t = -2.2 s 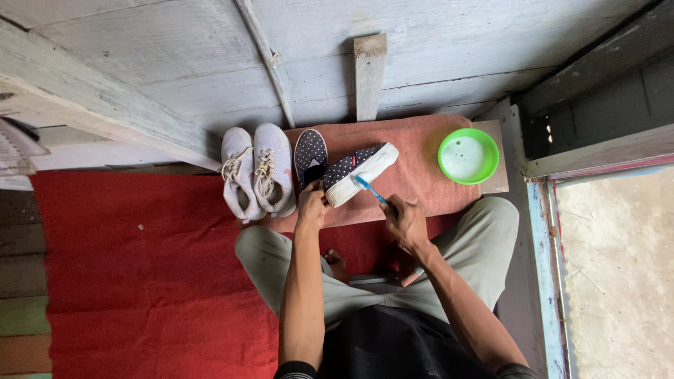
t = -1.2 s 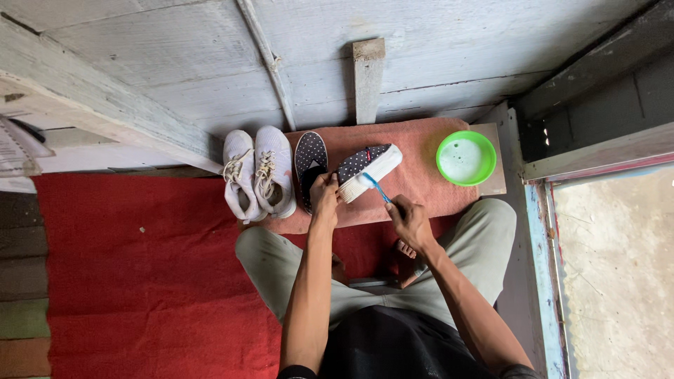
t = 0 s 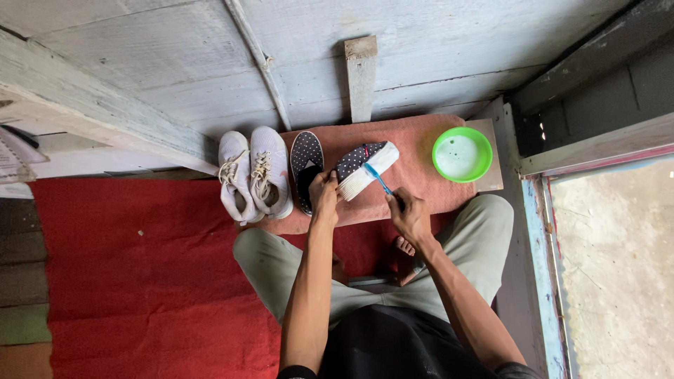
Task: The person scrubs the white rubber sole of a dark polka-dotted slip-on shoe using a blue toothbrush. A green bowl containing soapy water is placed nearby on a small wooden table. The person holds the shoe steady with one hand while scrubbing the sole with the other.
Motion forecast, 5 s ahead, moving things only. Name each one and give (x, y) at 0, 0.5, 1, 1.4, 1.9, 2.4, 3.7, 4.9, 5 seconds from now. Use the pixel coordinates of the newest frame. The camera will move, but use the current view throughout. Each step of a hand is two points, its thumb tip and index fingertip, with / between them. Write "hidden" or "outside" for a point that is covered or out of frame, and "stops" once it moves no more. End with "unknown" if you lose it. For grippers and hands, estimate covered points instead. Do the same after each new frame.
dark polka-dot slip-on shoe: (366, 168) (364, 168) (359, 171) (358, 171) (357, 172) stops
blue toothbrush: (383, 184) (393, 174) (386, 181) (393, 178) (388, 183) (402, 171) (387, 183) (389, 181) (395, 175)
left hand: (336, 169)/(338, 170) (335, 170)/(336, 172) (327, 175)/(329, 175) (323, 174)/(325, 174) (322, 176)/(322, 175) stops
right hand: (387, 197)/(391, 201) (397, 186)/(400, 189) (391, 192)/(395, 195) (397, 189)/(400, 191) (394, 194)/(397, 197) (408, 183)/(407, 187) (392, 193)/(394, 195) (394, 191)/(396, 193) (400, 185)/(402, 187)

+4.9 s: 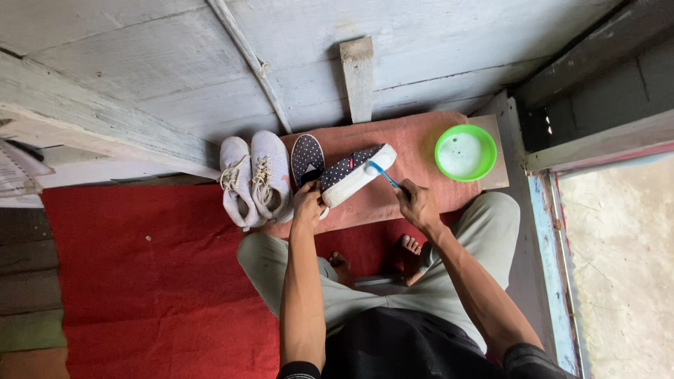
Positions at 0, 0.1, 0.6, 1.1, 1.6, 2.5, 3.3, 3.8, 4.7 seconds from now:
blue toothbrush: (391, 180) (397, 174) (393, 182) (393, 182) (403, 170) (401, 170) (399, 172) stops
right hand: (396, 190)/(398, 192) (402, 184)/(404, 186) (401, 192)/(401, 193) (399, 193)/(399, 195) (408, 181)/(408, 184) (407, 181)/(408, 184) (402, 181)/(403, 185) stops

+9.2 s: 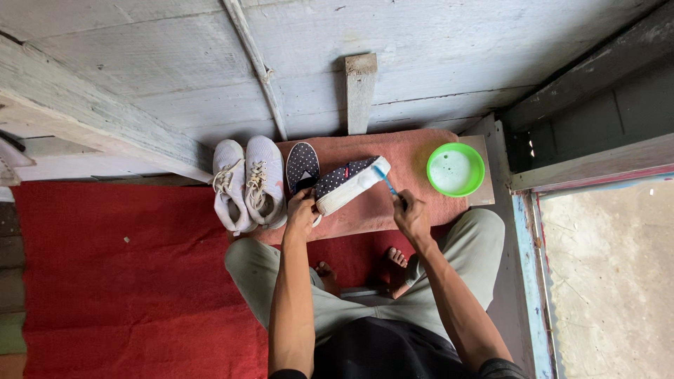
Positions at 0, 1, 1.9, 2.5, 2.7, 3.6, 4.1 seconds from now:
blue toothbrush: (391, 186) (376, 195) (385, 187) (379, 190) (388, 184) (399, 177) (401, 177)
right hand: (394, 197)/(396, 201) (383, 207)/(387, 211) (389, 199)/(391, 204) (384, 200)/(386, 204) (393, 195)/(394, 198) (401, 187)/(402, 190) (404, 188)/(404, 190)

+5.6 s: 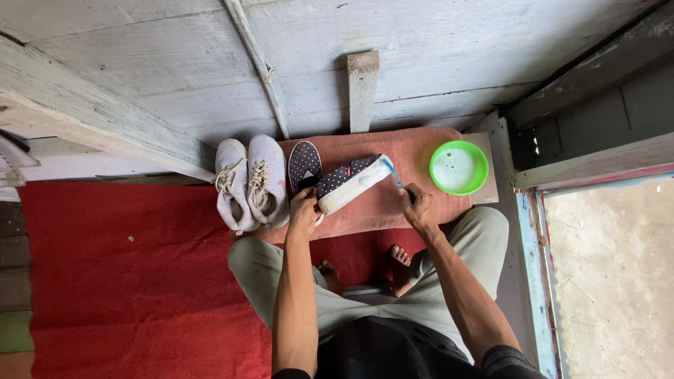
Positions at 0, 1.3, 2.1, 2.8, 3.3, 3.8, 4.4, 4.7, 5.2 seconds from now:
blue toothbrush: (397, 180) (390, 189) (373, 196) (371, 204) (366, 201) (365, 205) (359, 205) (363, 204) (342, 216)
right hand: (401, 190)/(400, 193) (394, 200)/(396, 204) (378, 207)/(382, 211) (374, 215)/(375, 220) (371, 211)/(375, 216) (370, 217)/(372, 220) (363, 218)/(366, 222) (366, 216)/(368, 221) (349, 228)/(352, 232)

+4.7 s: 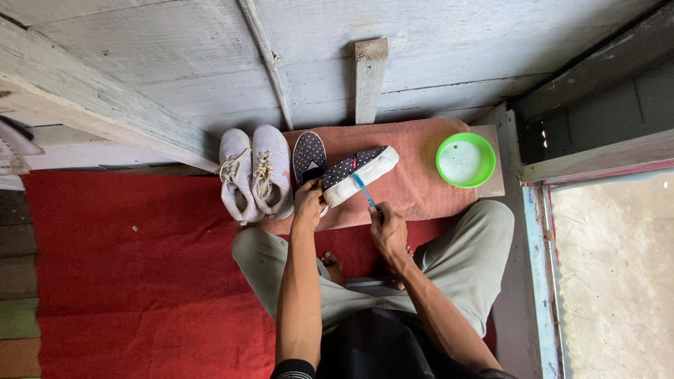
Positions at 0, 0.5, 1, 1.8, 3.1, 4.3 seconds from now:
blue toothbrush: (369, 197) (348, 208) (347, 210) (376, 190) (382, 190) (395, 178)
right hand: (372, 209)/(374, 213) (355, 220)/(358, 224) (353, 224)/(357, 226) (382, 203)/(384, 208) (388, 201)/(390, 205) (399, 191)/(401, 197)

